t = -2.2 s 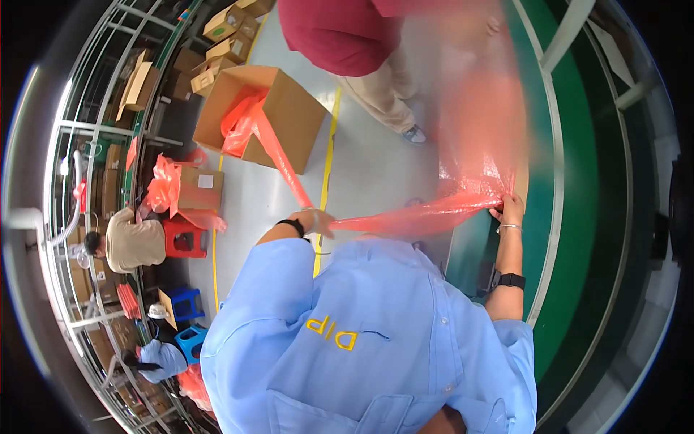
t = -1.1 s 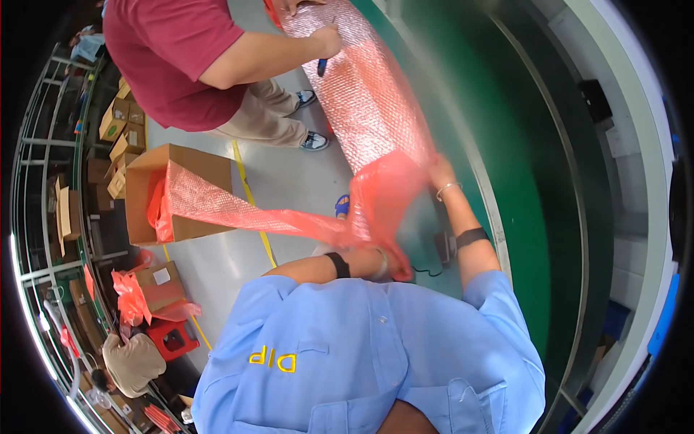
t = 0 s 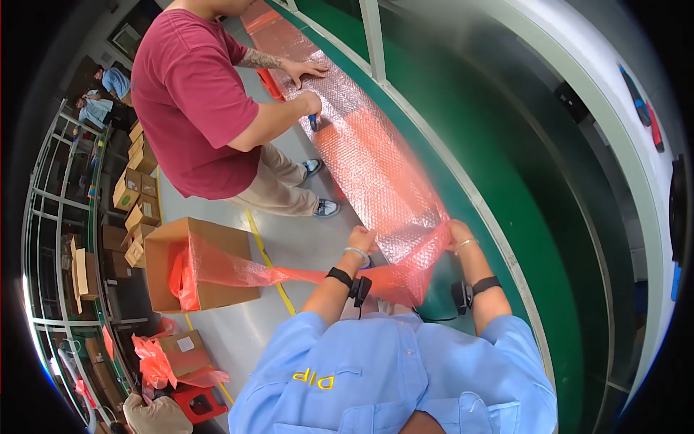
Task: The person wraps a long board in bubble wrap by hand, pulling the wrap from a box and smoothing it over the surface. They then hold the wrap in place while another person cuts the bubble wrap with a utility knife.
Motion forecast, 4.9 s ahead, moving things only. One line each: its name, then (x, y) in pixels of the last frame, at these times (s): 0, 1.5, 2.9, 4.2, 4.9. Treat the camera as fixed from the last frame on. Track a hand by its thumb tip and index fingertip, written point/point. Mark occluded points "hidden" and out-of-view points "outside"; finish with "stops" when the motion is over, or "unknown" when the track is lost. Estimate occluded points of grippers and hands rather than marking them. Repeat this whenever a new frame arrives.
long pink bubble wrap sheet: (399, 222) (395, 201) (396, 202) (395, 217) (399, 225)
left hand: (374, 229)/(370, 232) (413, 257)/(419, 226) (388, 252)/(386, 216) (402, 274)/(411, 255) (409, 288)/(421, 273)
right hand: (442, 223)/(441, 222) (424, 228)/(423, 209) unknown

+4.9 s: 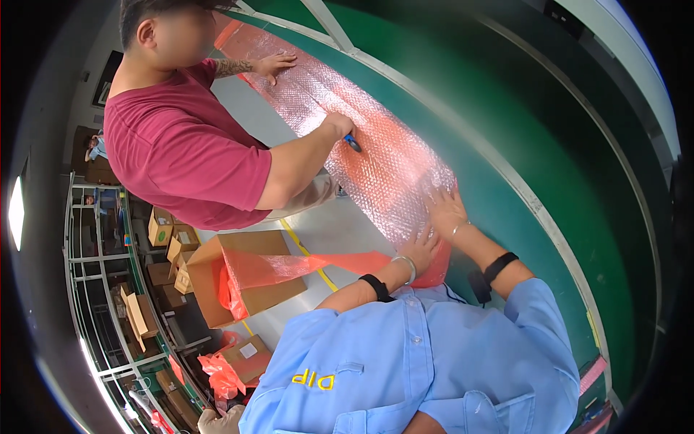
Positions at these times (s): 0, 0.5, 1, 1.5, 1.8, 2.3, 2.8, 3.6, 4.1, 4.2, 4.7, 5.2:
long pink bubble wrap sheet: (403, 195) (411, 204) (424, 224) (423, 240) (431, 246) (436, 238) (442, 225) (456, 238) (479, 271) (482, 280) (510, 255) (562, 283)
left hand: (428, 257)/(439, 239) (431, 255)/(441, 237) (441, 271)/(446, 256) (451, 278)/(455, 264) (453, 271)/(457, 256) (422, 310)/(417, 285) (430, 265)/(418, 241) (399, 369)/(396, 366) (507, 305)/(504, 295) (520, 314)/(518, 300) (432, 242)/(441, 238) (461, 264)/(469, 260)
right hand: (433, 211)/(428, 192) (444, 226)/(439, 208) (447, 224)/(438, 204) (452, 245)/(451, 222) (466, 261)/(468, 244) (468, 227)/(466, 220) (461, 199)/(457, 191) (466, 169)/(463, 164) (525, 292)/(517, 283) (527, 305)/(513, 298) (564, 316)/(571, 301) (581, 341)/(588, 334)

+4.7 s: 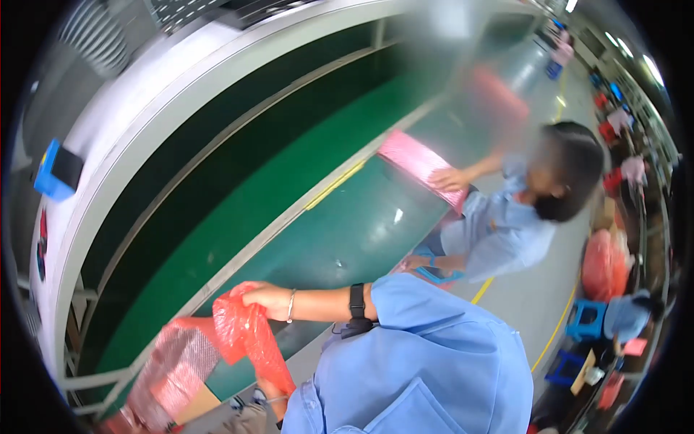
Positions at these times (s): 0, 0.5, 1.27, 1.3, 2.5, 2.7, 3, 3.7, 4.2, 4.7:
long pink bubble wrap sheet: (230, 325) (270, 260) (280, 297) (277, 293) (249, 319) (239, 343) (222, 363) (216, 355) (213, 354) (219, 348)
left hand: (247, 367)/(247, 358) (279, 340)/(279, 330) (361, 307)/(356, 305) (375, 294)/(371, 293) (249, 346)/(248, 338) (253, 362)/(253, 357) (254, 376)/(255, 372) (234, 363)/(224, 357) (242, 362)/(226, 355) (230, 362)/(215, 355)
right hand: (241, 299)/(230, 293) (295, 249)/(290, 239) (313, 236)/(303, 233) (314, 234)/(304, 230) (407, 221)/(405, 218) (265, 305)/(258, 294) (240, 341)/(231, 331) (236, 307)/(238, 306) (234, 312)/(238, 308) (232, 320)/(229, 312)

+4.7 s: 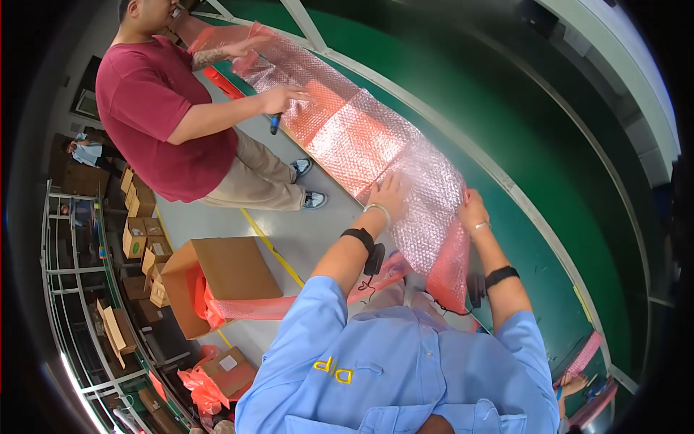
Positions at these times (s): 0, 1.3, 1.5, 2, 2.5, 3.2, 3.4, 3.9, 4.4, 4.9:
long pink bubble wrap sheet: (418, 184) (419, 185) (422, 196) (427, 212) (435, 230) (438, 242) (444, 240) (444, 228) (446, 229) (450, 227)
left hand: (406, 205)/(407, 180) (413, 217)/(415, 193) (414, 224)/(417, 199) (446, 278)/(457, 251) (452, 291)/(464, 263) (450, 298)/(464, 257) unknown
right hand: (462, 202)/(467, 194) (463, 217)/(470, 212) (471, 231)/(475, 228) (479, 227)/(481, 226) (459, 271)/(453, 259) (476, 316)/(481, 308) (494, 294)/(504, 292) (501, 276)/(506, 270) stops

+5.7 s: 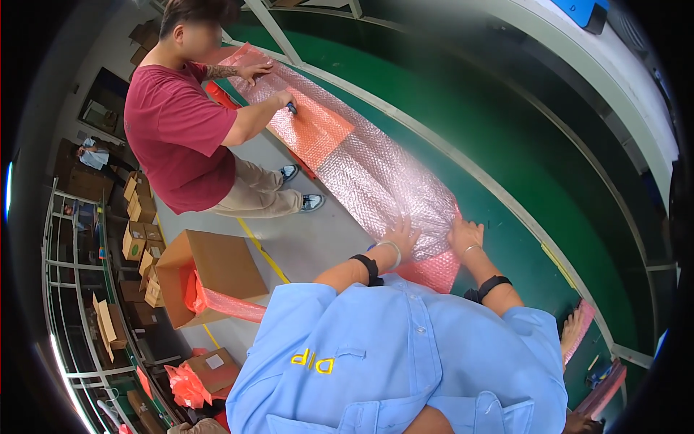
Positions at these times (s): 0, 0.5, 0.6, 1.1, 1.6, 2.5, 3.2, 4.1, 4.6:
long pink bubble wrap sheet: (399, 193) (402, 200) (403, 199) (403, 203) (414, 215) (428, 231) (429, 240) (418, 210) (416, 218)
left hand: (409, 246)/(419, 227) (418, 263)/(426, 253) (419, 263)/(424, 255) (418, 268)/(427, 254) (416, 265)/(428, 250) (415, 274)/(421, 251) (430, 284)/(426, 281) (450, 311)/(451, 304) (388, 258)/(384, 252)
right hand: (455, 232)/(458, 224) (455, 231)/(459, 225) (454, 234)/(459, 226) (461, 239)/(459, 229) (475, 233)/(473, 227) (476, 247)/(476, 242) (473, 246)/(471, 246) (464, 199)/(461, 188) (469, 209)/(465, 200)

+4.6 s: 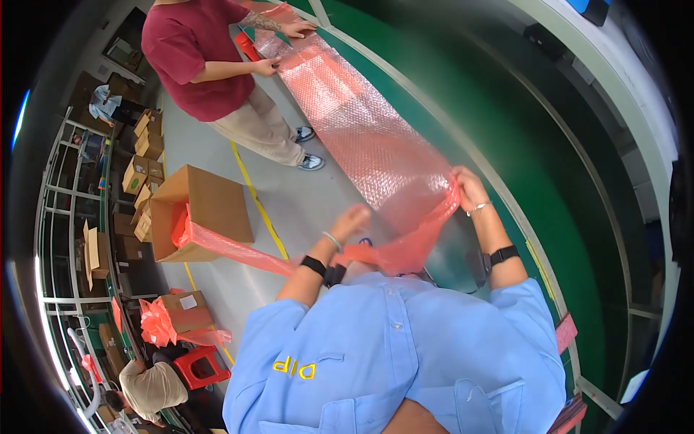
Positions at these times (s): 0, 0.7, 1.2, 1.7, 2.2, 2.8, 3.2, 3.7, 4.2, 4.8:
long pink bubble wrap sheet: (401, 179) (374, 164) (363, 156) (366, 155) (379, 133) (381, 102) (414, 113) (397, 150) (386, 161) (395, 164)
left hand: (367, 212)/(365, 209) (319, 109)/(324, 111) (299, 128)/(302, 126) (282, 149)/(287, 146) (376, 169)/(380, 166) (320, 254)/(318, 249) (377, 226)/(376, 215) (441, 282)/(443, 276) (417, 274)/(423, 265) (361, 131)/(376, 131)
right hand: (456, 181)/(453, 172) (450, 213)/(442, 214) (453, 193)/(445, 191) (432, 174)/(423, 171) (416, 120)/(412, 111) (419, 36)/(414, 32) (434, 110)/(448, 98) (428, 207)/(452, 185) (423, 211)/(418, 205) (420, 213)/(418, 202)

